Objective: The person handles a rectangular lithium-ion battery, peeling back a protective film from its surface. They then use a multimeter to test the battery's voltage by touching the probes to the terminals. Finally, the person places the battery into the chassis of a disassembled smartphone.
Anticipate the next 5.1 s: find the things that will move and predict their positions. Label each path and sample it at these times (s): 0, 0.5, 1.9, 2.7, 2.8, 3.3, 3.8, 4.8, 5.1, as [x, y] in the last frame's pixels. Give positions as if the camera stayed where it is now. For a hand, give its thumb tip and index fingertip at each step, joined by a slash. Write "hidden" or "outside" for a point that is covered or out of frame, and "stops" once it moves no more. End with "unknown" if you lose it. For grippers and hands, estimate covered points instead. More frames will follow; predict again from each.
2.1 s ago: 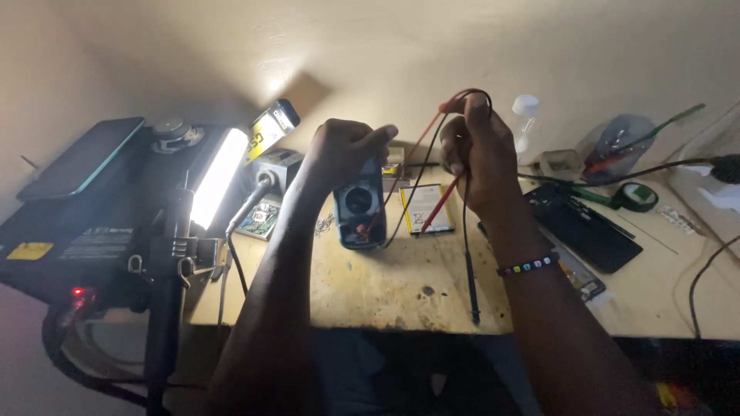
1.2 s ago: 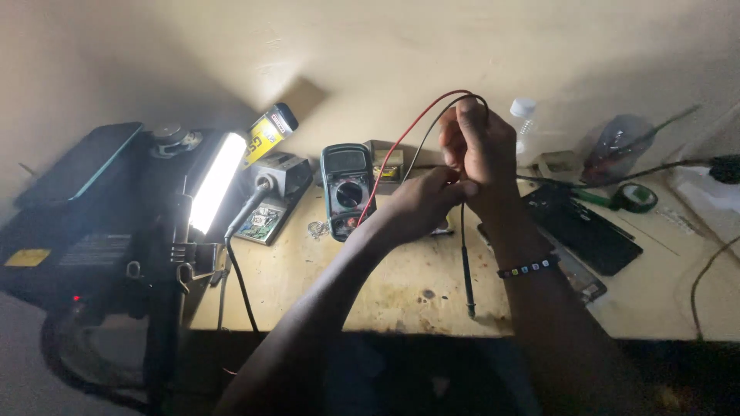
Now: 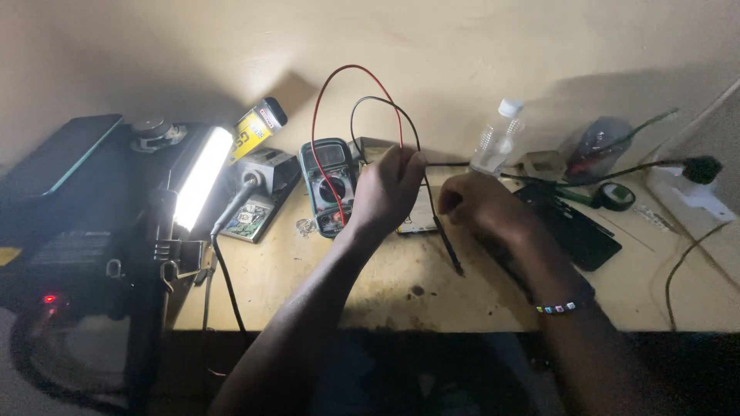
red test probe with lead: [405, 179] [403, 180] [413, 190] stops
black test probe with lead: [449, 245] [448, 245] [443, 191] stops
disassembled smartphone chassis: [520, 254] [515, 265] [520, 270] stops
black phone back cover: [569, 225] [589, 222] stops
left hand: [424, 155]/[418, 166] [419, 158]/[423, 168] [417, 194]/[419, 177] [419, 200]/[418, 187] [419, 199]/[418, 188] [417, 198]/[416, 188] [418, 202]/[418, 189] stops
right hand: [445, 214]/[437, 206] [474, 207]/[471, 217] [428, 213]/[425, 191] [427, 217]/[422, 197] [426, 218]/[423, 196] [426, 217]/[422, 198] [426, 216]/[421, 200] [428, 225]/[424, 200] [427, 224]/[423, 202]

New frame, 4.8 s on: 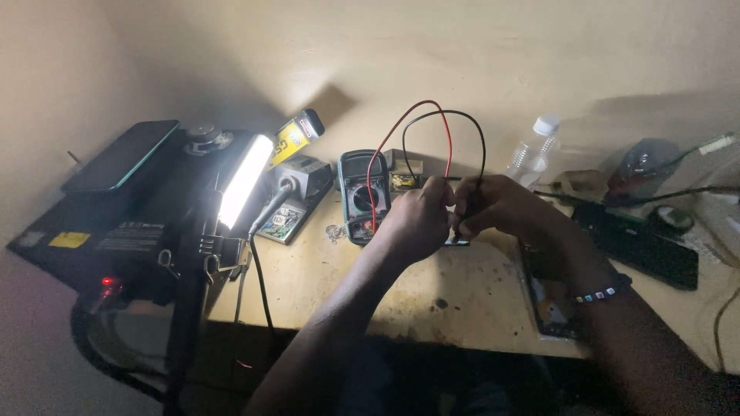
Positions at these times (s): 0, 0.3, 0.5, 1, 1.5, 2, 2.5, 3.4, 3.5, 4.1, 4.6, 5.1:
teal digital multimeter: [364, 196] [364, 196] [364, 196] [364, 196] [364, 196] [371, 194] [374, 162] [400, 164] [397, 158] [410, 150] [424, 155] [422, 155]
red test probe with lead: [446, 203] [447, 203] [447, 203] [450, 199] [466, 236] [473, 255] [468, 267] [481, 285] stops
black test probe with lead: [472, 206] [472, 205] [472, 206] [475, 193] [490, 242] [494, 253] stops
left hand: [452, 217]/[449, 203] [452, 216]/[448, 203] [454, 215]/[447, 204] [453, 202]/[458, 180] [470, 194]/[472, 178] [360, 135]/[351, 135] [376, 94]/[355, 114] [411, 114]/[391, 114] [390, 104]/[380, 108] [375, 102]/[440, 128] [393, 109]/[428, 124] [391, 109]/[428, 128]
right hand: [457, 237]/[454, 212] [457, 236]/[453, 214] [458, 236]/[453, 213] [464, 207]/[457, 192] [470, 177]/[474, 185] [471, 189]/[472, 162] [482, 145]/[474, 148] [435, 164]/[427, 146] [430, 183]/[420, 153] [434, 165]/[427, 157] [426, 160]/[442, 164] [437, 145]/[443, 155]

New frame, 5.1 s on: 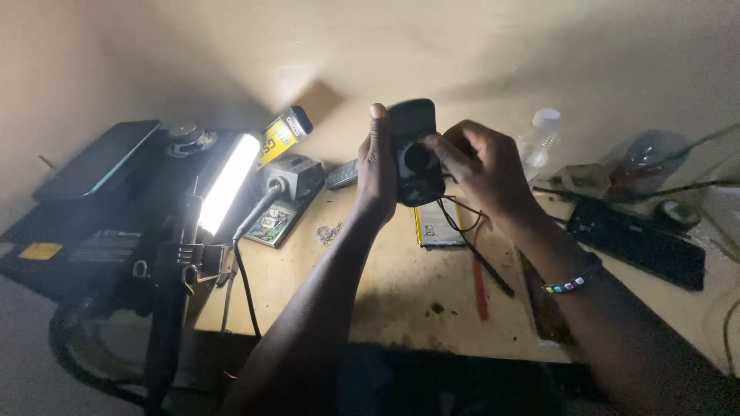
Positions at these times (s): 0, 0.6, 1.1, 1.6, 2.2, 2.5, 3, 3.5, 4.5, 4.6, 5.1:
teal digital multimeter: [415, 153] [437, 101] [468, 77] [468, 44] [429, 94] [424, 97] [406, 112] [399, 112] [392, 125] [387, 146] [364, 237]
red test probe with lead: [480, 290] [480, 290] [480, 290] [474, 290] [405, 286] [438, 313] [406, 284] [391, 342] hidden hidden [400, 388]
black test probe with lead: [494, 274] [494, 274] [512, 346] [527, 363] hidden hidden hidden hidden hidden hidden hidden
left hand: [378, 106]/[420, 125] [408, 130]/[438, 134] [397, 114]/[442, 158] [485, 174]/[486, 180] [364, 146]/[351, 134] [457, 265]/[443, 254] [429, 222]/[395, 213] [383, 294]/[370, 295] [373, 147]/[371, 162] [349, 129]/[346, 140] [342, 210]/[346, 210]
right hand: [429, 143]/[436, 153] [442, 123]/[438, 106] [461, 94]/[469, 85] [453, 74]/[477, 52] [422, 101]/[441, 104] [416, 110]/[440, 106] [396, 124]/[416, 121] [392, 127]/[413, 122] [391, 134]/[409, 129] [383, 152]/[400, 152] [369, 225]/[378, 237]

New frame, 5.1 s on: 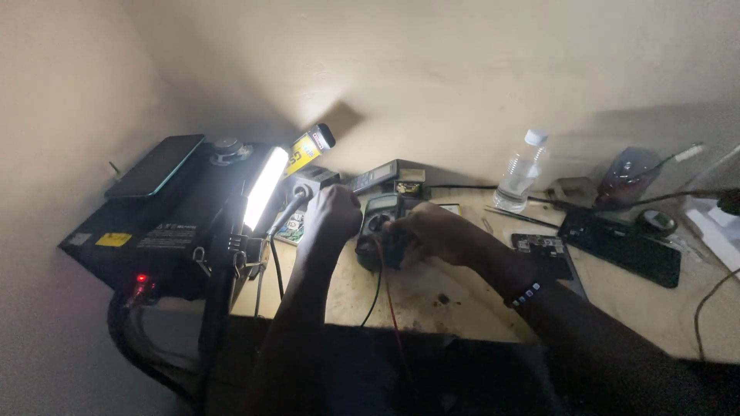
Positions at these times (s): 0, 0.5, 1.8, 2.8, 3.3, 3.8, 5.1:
teal digital multimeter: [382, 231] [381, 235] [373, 255] [351, 234] stops
yellow-edged lithium-ion battery: [446, 213] [446, 213] [446, 213] [446, 213] [446, 213] [446, 213] [465, 177]
left hand: [359, 213]/[362, 214] [355, 215]/[361, 215] [398, 224]/[398, 208] [424, 199]/[425, 196] [453, 179]/[444, 187] [449, 174]/[444, 183] [420, 171]/[437, 169]
right hand: [384, 223]/[391, 236] [393, 231]/[394, 224] [428, 213]/[426, 218] [469, 194]/[465, 200] [489, 199]/[487, 207] [476, 201]/[474, 207] [468, 177]/[470, 171]

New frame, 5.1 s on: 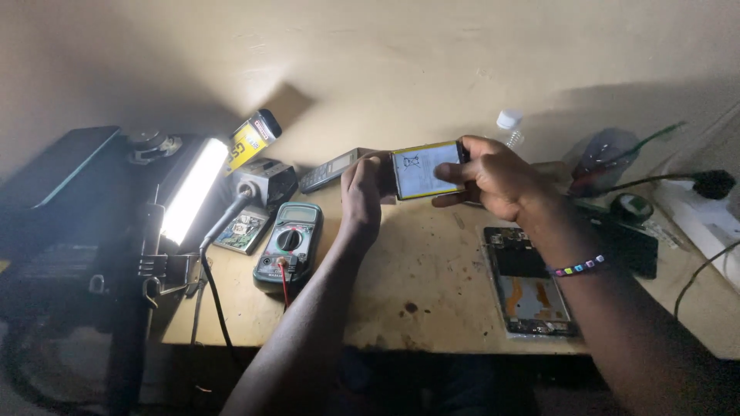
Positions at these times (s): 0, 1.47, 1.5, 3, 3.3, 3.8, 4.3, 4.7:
yellow-edged lithium-ion battery: [428, 170] [420, 173] [421, 173] [423, 189] [422, 189] [427, 160] [447, 126] [442, 127]
left hand: [380, 162]/[399, 159] [399, 150]/[406, 164] [401, 150]/[406, 165] [424, 167]/[425, 157] [422, 164]/[422, 154] [391, 139]/[403, 136] [414, 164]/[426, 162] [429, 169]/[428, 171]
right hand: [432, 168]/[435, 160] [409, 183]/[408, 166] [408, 183]/[407, 166] [436, 160]/[427, 160] [434, 159]/[424, 157] [435, 164]/[431, 158] [448, 132]/[453, 127] [442, 133]/[449, 131]

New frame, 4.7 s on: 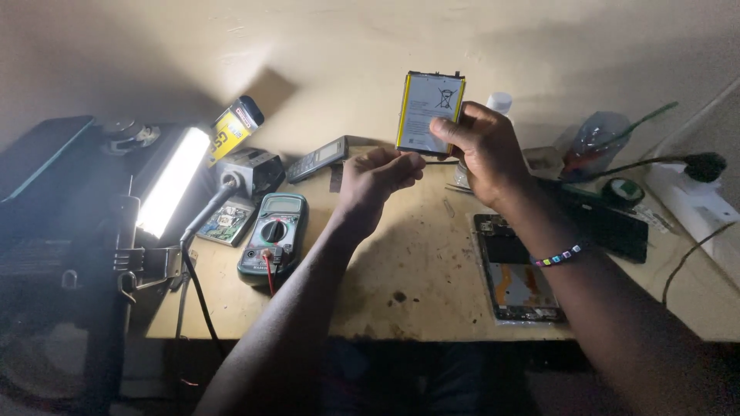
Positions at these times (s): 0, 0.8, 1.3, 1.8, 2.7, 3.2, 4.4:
yellow-edged lithium-ion battery: [430, 113] [426, 115] [439, 108] [445, 109] [447, 107] [442, 114] [432, 115]
disassembled smartphone chassis: [517, 268] [517, 268] [517, 268] [524, 272] [513, 274] [445, 257] [414, 225]
left hand: [417, 157]/[416, 160] [423, 161]/[421, 164] [468, 220]/[470, 209] [504, 277]/[510, 235] [507, 307]/[524, 233] [449, 295]/[445, 229] [416, 255]/[410, 189]
right hand: [429, 119]/[437, 117] [417, 122]/[430, 119] [450, 103]/[450, 106] [460, 101]/[460, 109] [461, 98]/[460, 106] [458, 102]/[456, 113] [449, 94]/[419, 74]

